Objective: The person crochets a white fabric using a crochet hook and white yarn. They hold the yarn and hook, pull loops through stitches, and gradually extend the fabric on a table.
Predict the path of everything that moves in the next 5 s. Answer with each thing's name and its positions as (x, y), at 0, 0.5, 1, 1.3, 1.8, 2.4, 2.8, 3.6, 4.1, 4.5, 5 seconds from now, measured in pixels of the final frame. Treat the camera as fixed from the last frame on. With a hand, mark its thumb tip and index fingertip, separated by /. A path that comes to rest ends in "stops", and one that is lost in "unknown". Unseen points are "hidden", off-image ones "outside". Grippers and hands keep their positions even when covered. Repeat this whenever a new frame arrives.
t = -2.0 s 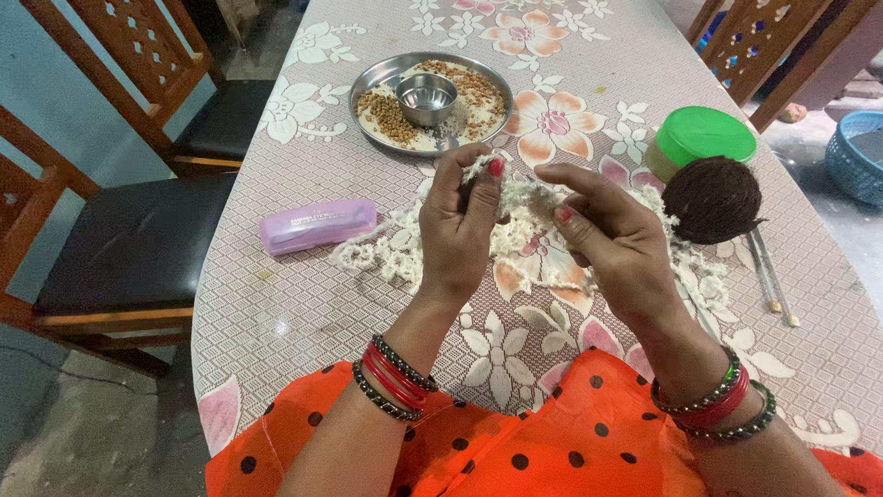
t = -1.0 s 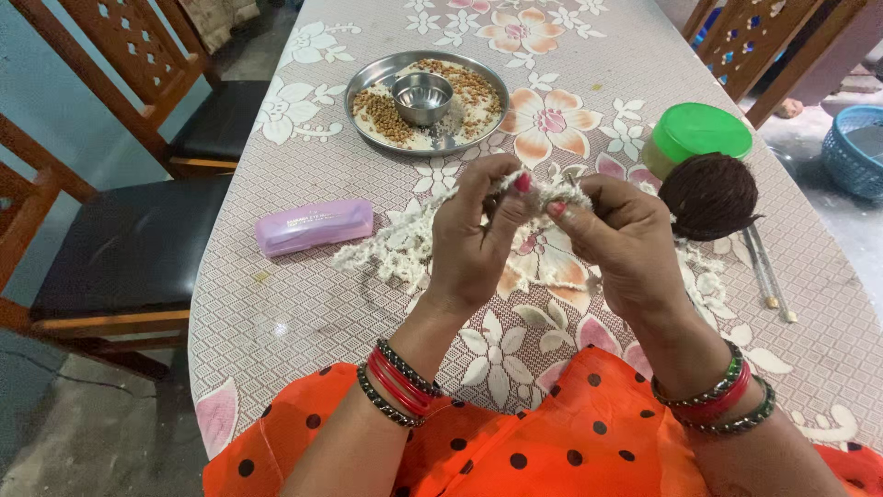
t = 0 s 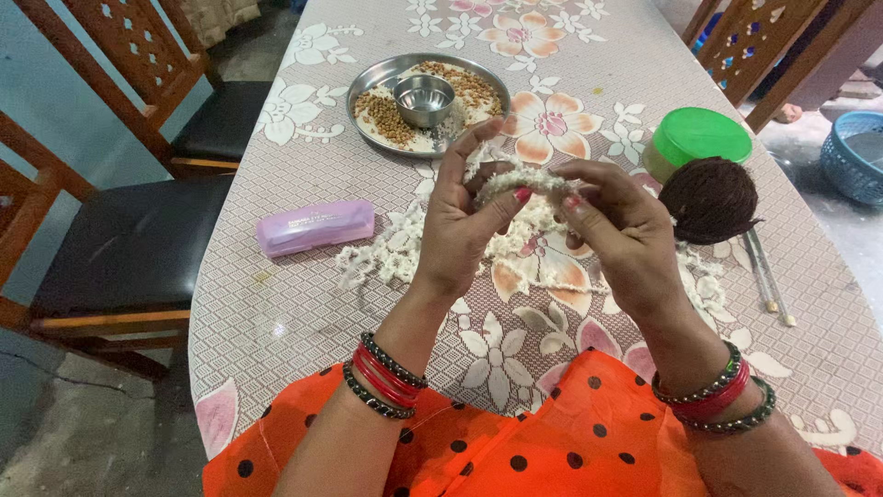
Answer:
left hand: (522, 196)/(495, 124) (516, 192)/(491, 121) (520, 194)/(497, 127) (521, 195)/(501, 128) (518, 196)/(499, 127) (519, 198)/(499, 129) (529, 203)/(525, 155) (503, 183)/(508, 150) (513, 188)/(517, 155) (515, 187)/(515, 155) (527, 197)/(514, 143)
right hand: (570, 205)/(559, 174) (559, 210)/(550, 182) (557, 213)/(552, 190) (559, 214)/(553, 192) (559, 216)/(554, 193) (559, 215)/(542, 189) (557, 213)/(551, 192) (554, 214)/(546, 199) (553, 214)/(545, 197) (557, 214)/(555, 192) (560, 208)/(556, 189)

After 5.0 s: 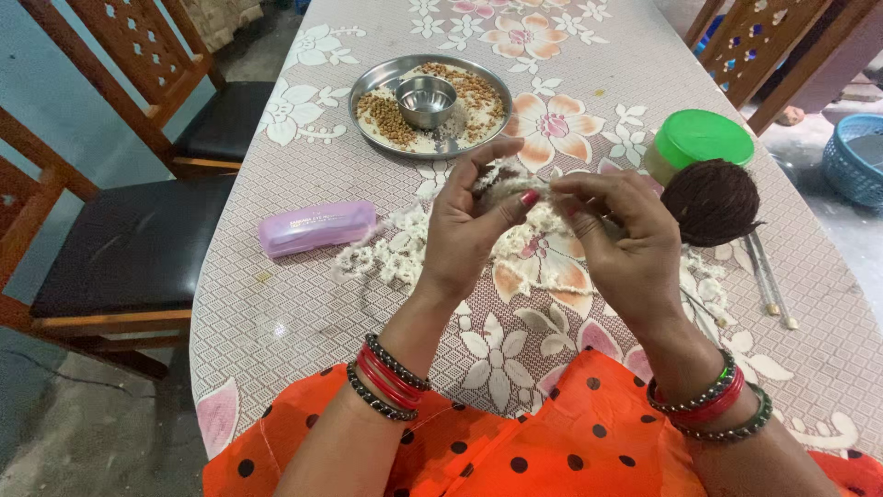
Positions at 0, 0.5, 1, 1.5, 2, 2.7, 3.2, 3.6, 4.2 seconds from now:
long metal crochet needle: (610, 225) (607, 228) (606, 226) (608, 225) (606, 225) (595, 232) (590, 236) (609, 224) (607, 226)
left hand: (530, 198)/(518, 143) (517, 194)/(505, 143) (522, 198)/(508, 144) (528, 199)/(511, 142) (519, 185)/(527, 166) (496, 174)/(501, 166) (489, 169)/(492, 159) (517, 200)/(498, 147) (518, 192)/(499, 146)
right hand: (563, 209)/(560, 189) (563, 213)/(553, 192) (566, 213)/(556, 191) (560, 210)/(560, 186) (559, 215)/(553, 190) (549, 222)/(539, 199) (545, 226)/(536, 205) (567, 212)/(559, 190) (562, 216)/(554, 196)

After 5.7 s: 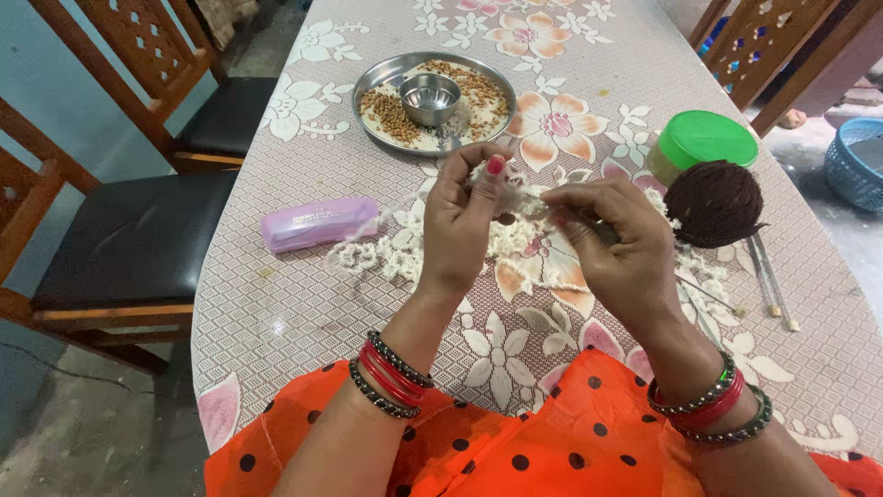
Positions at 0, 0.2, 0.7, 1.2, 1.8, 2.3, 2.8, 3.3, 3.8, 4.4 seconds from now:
left hand: (498, 166)/(506, 154) (523, 192)/(518, 152) (515, 190)/(508, 147) (513, 190)/(506, 150) (517, 186)/(516, 154) (511, 176)/(501, 147) (506, 177)/(483, 128) (525, 195)/(494, 125) (519, 190)/(491, 123) (524, 193)/(501, 129)
right hand: (558, 219)/(551, 199) (566, 217)/(559, 194) (567, 216)/(558, 192) (564, 219)/(555, 195) (558, 223)/(549, 205) (553, 225)/(545, 208) (572, 219)/(561, 195) (574, 213)/(565, 195) (576, 213)/(567, 189) (570, 214)/(560, 197)

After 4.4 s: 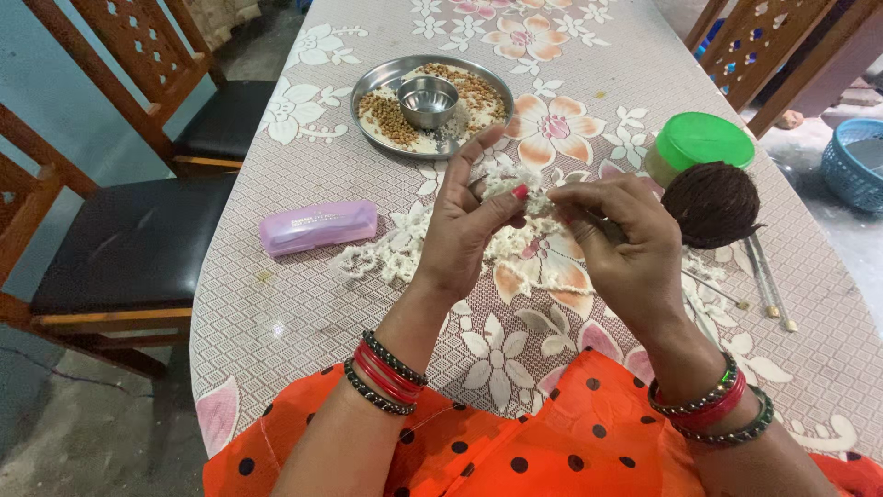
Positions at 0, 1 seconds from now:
left hand: (521, 194)/(499, 130) (520, 190)/(533, 180)

